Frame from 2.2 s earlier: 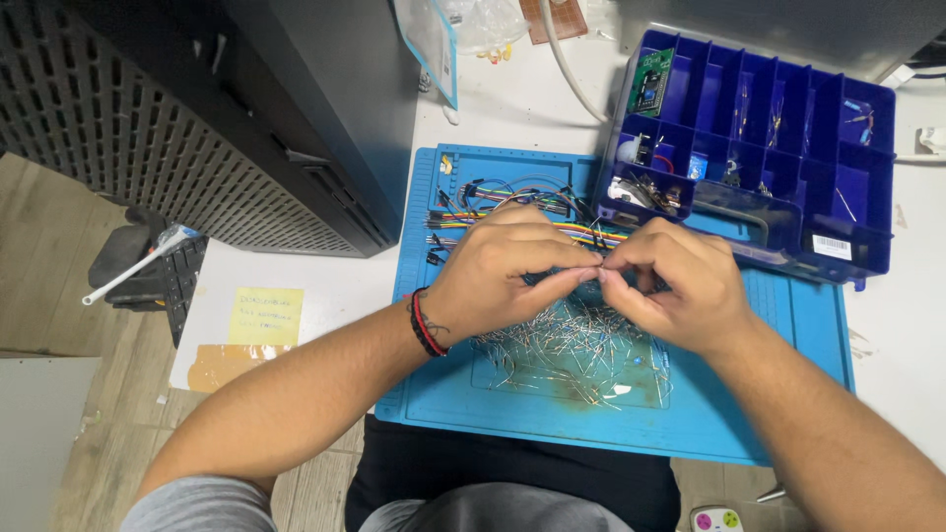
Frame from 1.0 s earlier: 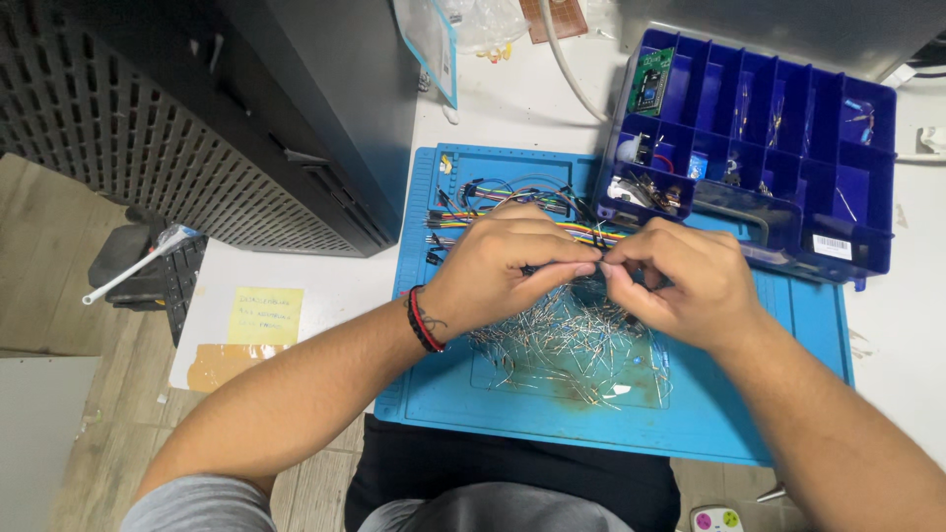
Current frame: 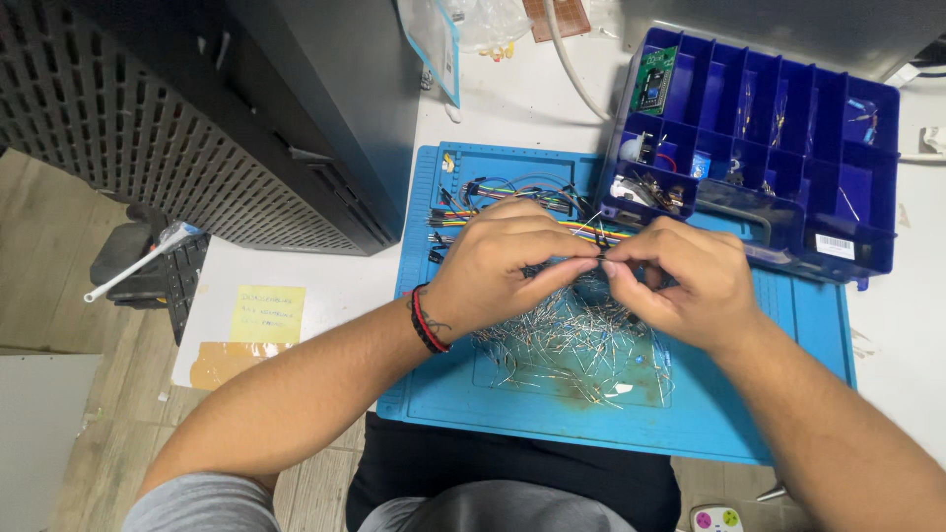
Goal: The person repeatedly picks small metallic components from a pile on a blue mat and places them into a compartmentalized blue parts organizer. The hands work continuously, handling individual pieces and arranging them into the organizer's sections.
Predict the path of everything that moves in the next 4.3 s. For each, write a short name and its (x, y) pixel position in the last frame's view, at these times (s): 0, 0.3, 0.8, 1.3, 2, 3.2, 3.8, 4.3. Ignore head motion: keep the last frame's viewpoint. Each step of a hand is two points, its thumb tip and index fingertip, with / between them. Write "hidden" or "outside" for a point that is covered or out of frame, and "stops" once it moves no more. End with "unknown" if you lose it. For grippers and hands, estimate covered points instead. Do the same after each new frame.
thin metal-leaded component: hidden hidden hidden hidden hidden hidden (597, 250) (762, 121)
left hand: (588, 259)/(598, 253) (584, 260)/(591, 258) (567, 226)/(594, 194) (585, 253)/(590, 244) (575, 243)/(581, 236) (584, 254)/(584, 243) (582, 252)/(582, 242) (576, 244)/(577, 237)
right hand: (608, 257)/(612, 261) (603, 261)/(611, 265) (615, 235)/(611, 231) (603, 246)/(605, 240) (619, 233)/(610, 235) (817, 106)/(868, 64) (618, 253)/(617, 243) (793, 130)/(806, 139)

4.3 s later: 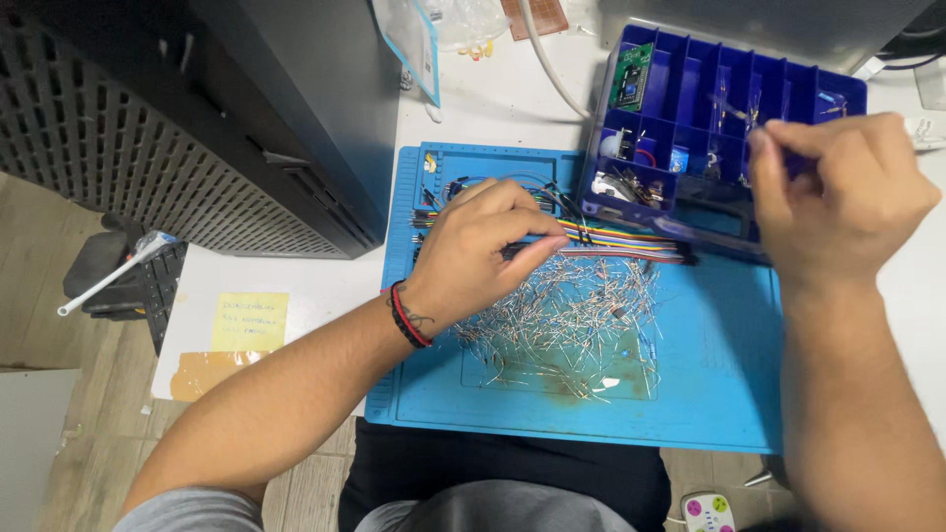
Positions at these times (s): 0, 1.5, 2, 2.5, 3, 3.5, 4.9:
short black wire: hidden hidden hidden (659, 232) (601, 287) (559, 239) (593, 272)
left hand: (560, 241)/(561, 234) (536, 244)/(513, 256) (547, 234)/(523, 243) (534, 245)/(552, 240) (559, 247)/(584, 234) (560, 257)/(574, 247) (582, 286)/(593, 268)
right hand: (769, 123)/(781, 131) (583, 251)/(577, 228) (671, 191)/(663, 194) (638, 198)/(640, 209) (629, 321)/(639, 317) (577, 252)/(587, 254) (597, 274)/(597, 267)

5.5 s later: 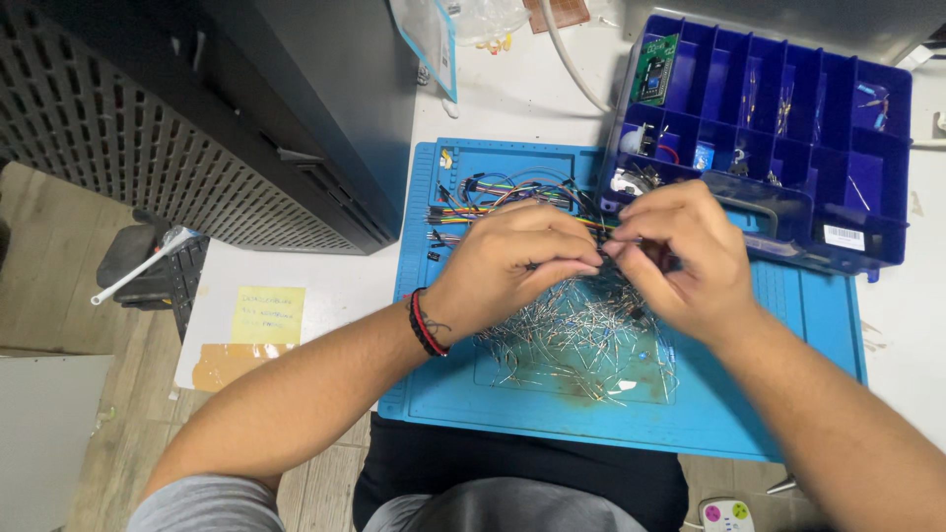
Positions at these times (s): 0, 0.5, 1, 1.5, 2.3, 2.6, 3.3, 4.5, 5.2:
short black wire: (603, 251) (613, 247) (594, 242) (596, 251) (599, 248) (599, 243) hidden hidden (672, 137)
left hand: (597, 265)/(602, 263) (585, 248)/(585, 243) (580, 243)/(585, 234) (585, 253)/(590, 244) (581, 247)/(591, 224) (585, 244)/(599, 233) (579, 238)/(588, 221) (575, 234)/(584, 224) (500, 163)/(501, 155)
right hand: (612, 237)/(618, 231) (649, 229)/(652, 233) (599, 245)/(591, 233) (598, 243)/(594, 239) (601, 273)/(608, 232) (596, 246)/(603, 228) (727, 143)/(719, 143) (670, 159)/(667, 151) (658, 182)/(661, 184)

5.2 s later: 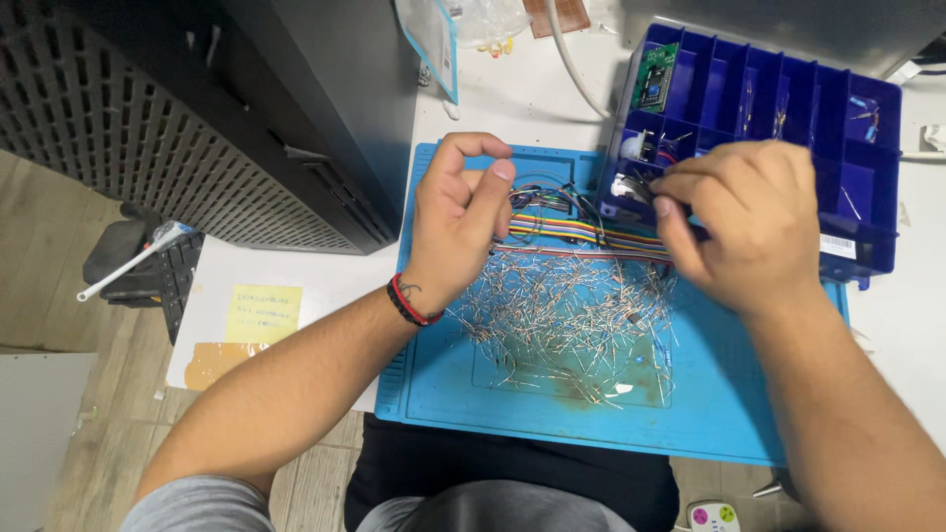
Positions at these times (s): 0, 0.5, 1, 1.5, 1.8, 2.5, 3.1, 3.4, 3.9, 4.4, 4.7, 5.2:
left hand: (507, 166)/(507, 158) (542, 267)/(513, 257) (532, 259)/(513, 263) (545, 269)/(531, 256) (545, 268)/(532, 257) (545, 264)/(532, 273) (584, 266)/(588, 261) (579, 257)/(582, 252) (584, 262)/(585, 258) (577, 261)/(582, 261) (582, 262)/(595, 248) (586, 254)/(596, 254)
right hand: (661, 188)/(664, 190) (624, 234)/(624, 230) (614, 242)/(616, 238) (610, 244)/(615, 241) (611, 245)/(616, 243) (610, 247)/(613, 243) (584, 271)/(598, 253) (596, 254)/(600, 245) (597, 254)/(596, 250) (600, 251)/(603, 258) (602, 248)/(601, 246) (603, 254)/(599, 250)

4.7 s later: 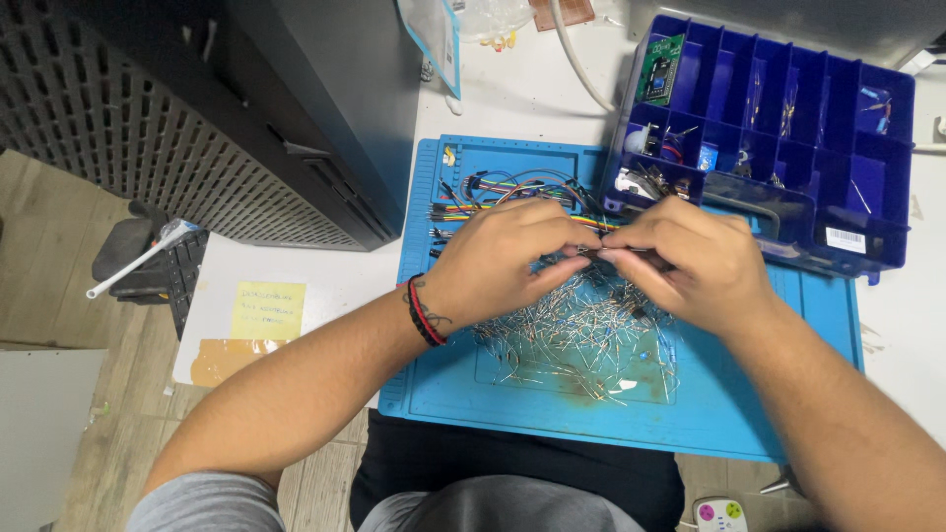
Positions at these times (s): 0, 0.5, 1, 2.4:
small dark component with wire leads: (590, 251) (598, 253) (601, 249) (608, 260)
left hand: (583, 258)/(596, 243) (587, 249)/(598, 249) (591, 254)/(602, 251) (593, 263)/(609, 262)
right hand: (604, 243)/(603, 241) (605, 249)/(601, 245) (604, 248)/(609, 247) (607, 255)/(617, 257)

